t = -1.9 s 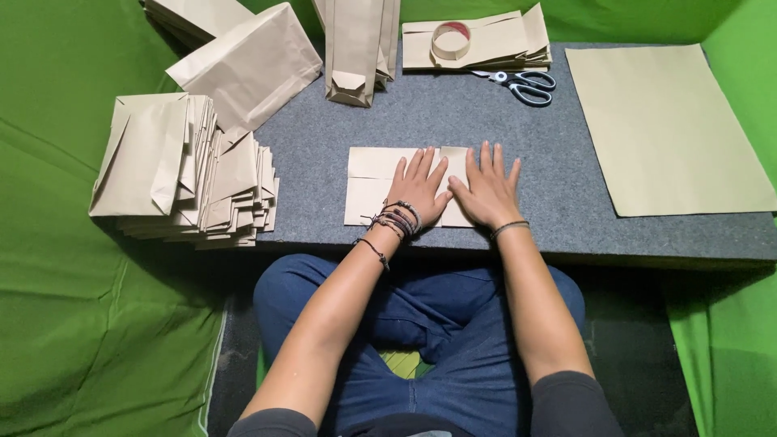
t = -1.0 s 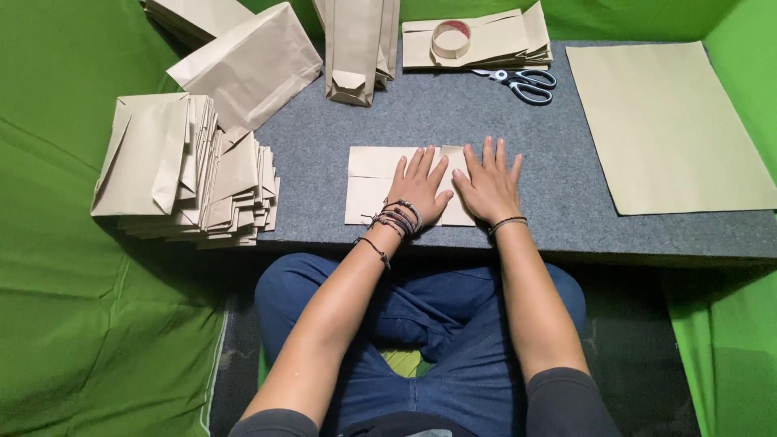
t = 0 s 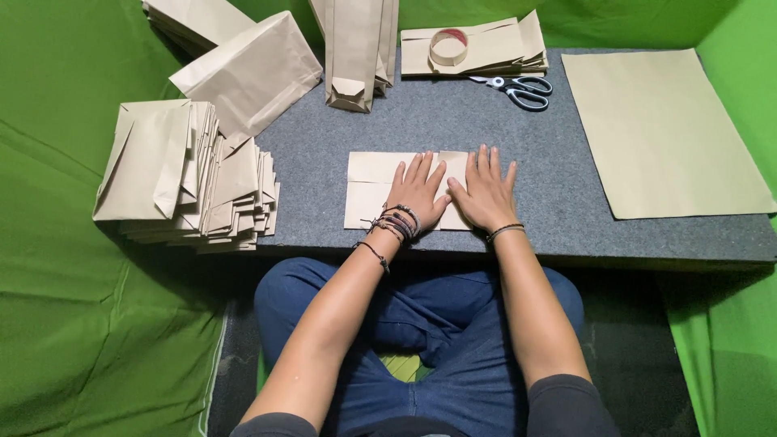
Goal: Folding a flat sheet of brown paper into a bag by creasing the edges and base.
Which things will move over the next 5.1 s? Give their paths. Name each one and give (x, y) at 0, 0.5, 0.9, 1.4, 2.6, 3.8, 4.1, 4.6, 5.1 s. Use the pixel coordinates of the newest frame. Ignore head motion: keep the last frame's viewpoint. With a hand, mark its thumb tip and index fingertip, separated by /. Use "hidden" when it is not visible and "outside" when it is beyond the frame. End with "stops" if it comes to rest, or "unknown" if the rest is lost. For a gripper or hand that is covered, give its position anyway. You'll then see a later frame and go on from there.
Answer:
right hand: (450, 178)/(470, 157) (450, 180)/(468, 159) (445, 188)/(462, 162) (447, 205)/(464, 177) (432, 251)/(448, 218) (449, 174)/(463, 153) (447, 175)/(459, 153) (448, 175)/(459, 151) (440, 173)/(450, 150)

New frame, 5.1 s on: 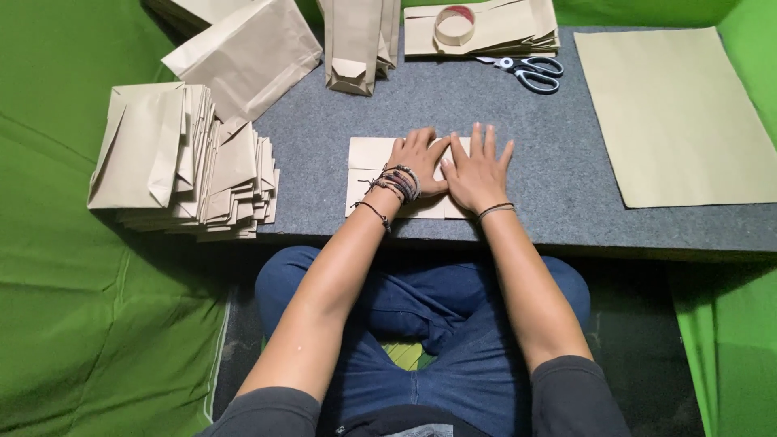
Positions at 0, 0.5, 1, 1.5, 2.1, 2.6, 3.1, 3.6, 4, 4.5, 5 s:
left hand: (449, 178)/(447, 138) (451, 187)/(441, 137) (451, 185)/(440, 138) (456, 198)/(443, 156) (455, 208)/(441, 160) (455, 211)/(441, 161) (456, 212)/(441, 160) (456, 212)/(441, 159) (456, 212)/(441, 160) (456, 211)/(441, 160) (451, 204)/(439, 157)
right hand: (445, 161)/(456, 137) (471, 160)/(478, 139) (464, 221)/(471, 192) (463, 243)/(474, 214) (464, 239)/(473, 208) (457, 196)/(468, 171) (463, 155)/(476, 134) (457, 167)/(469, 141) (457, 204)/(464, 174) (469, 248)/(473, 221) (467, 185)/(474, 162)

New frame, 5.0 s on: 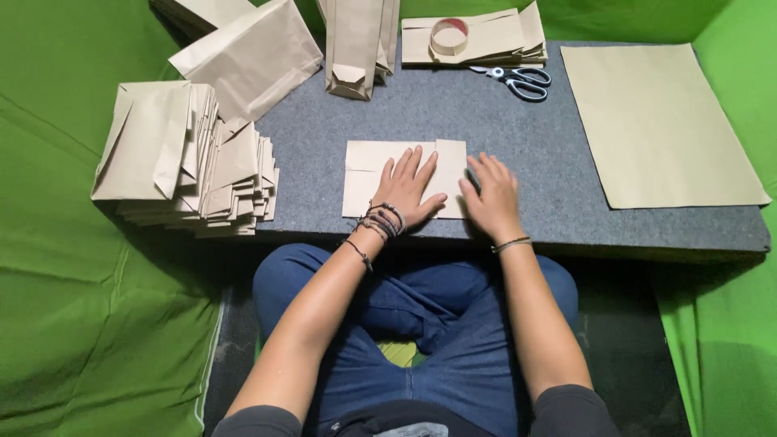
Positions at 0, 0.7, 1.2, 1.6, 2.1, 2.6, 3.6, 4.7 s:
partly folded brown paper bag: (406, 180) (406, 175) (406, 175) (405, 176) (409, 169) (419, 167) (393, 177) (409, 154)
left hand: (446, 198)/(435, 153) (431, 220)/(434, 194) (427, 214)/(426, 192) (431, 218)/(416, 181) (430, 218)/(416, 181) (434, 218)/(421, 181) (430, 220)/(421, 185) (413, 216)/(430, 200)
right hand: (461, 180)/(468, 159) (454, 193)/(463, 175) (453, 194)/(463, 175) (437, 218)/(456, 174) (477, 181)/(474, 174) (505, 180)/(506, 162) (466, 199)/(467, 176) (456, 201)/(463, 183)

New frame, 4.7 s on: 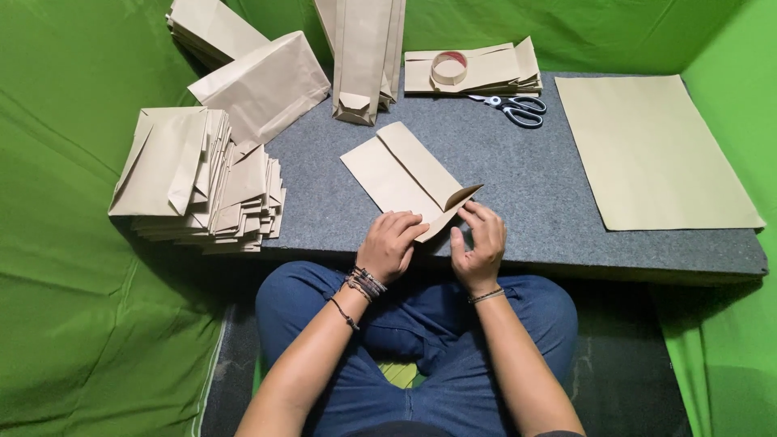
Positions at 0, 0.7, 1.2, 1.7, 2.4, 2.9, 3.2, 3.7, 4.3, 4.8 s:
partly folded brown paper bag: (407, 182) (407, 180) (405, 179) (403, 180) (404, 179) (406, 182) (411, 186) (420, 187) (428, 182) (429, 183)
left hand: (411, 241)/(427, 225) (413, 240)/(422, 223) (419, 240)/(421, 215) (423, 245)/(423, 211) (428, 253)/(428, 216) (427, 252)/(424, 216) (413, 252)/(421, 213) stops
right hand: (451, 227)/(458, 209) (441, 229)/(446, 204) (446, 226)/(453, 199) (434, 233)/(436, 207) (435, 234)/(437, 204) (436, 233)/(437, 226) (433, 239)/(434, 235) (427, 243)/(429, 236) stops

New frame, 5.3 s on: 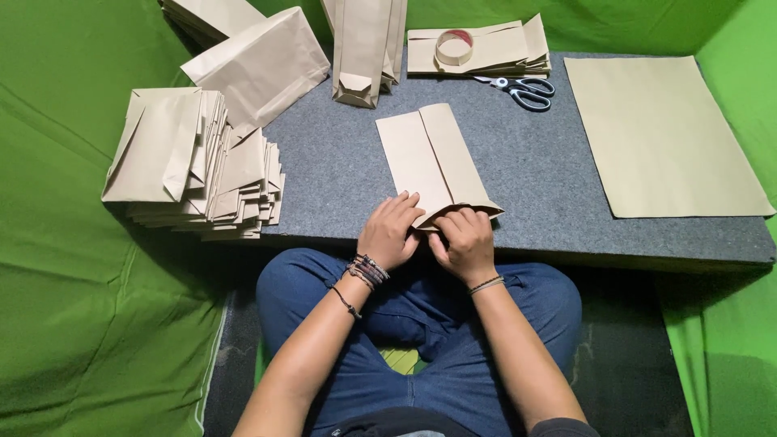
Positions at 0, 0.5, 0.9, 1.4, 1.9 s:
right hand: (429, 231)/(435, 221) (433, 230)/(441, 219) (429, 235)/(439, 223) (412, 244)/(426, 231) (415, 239)/(424, 233)

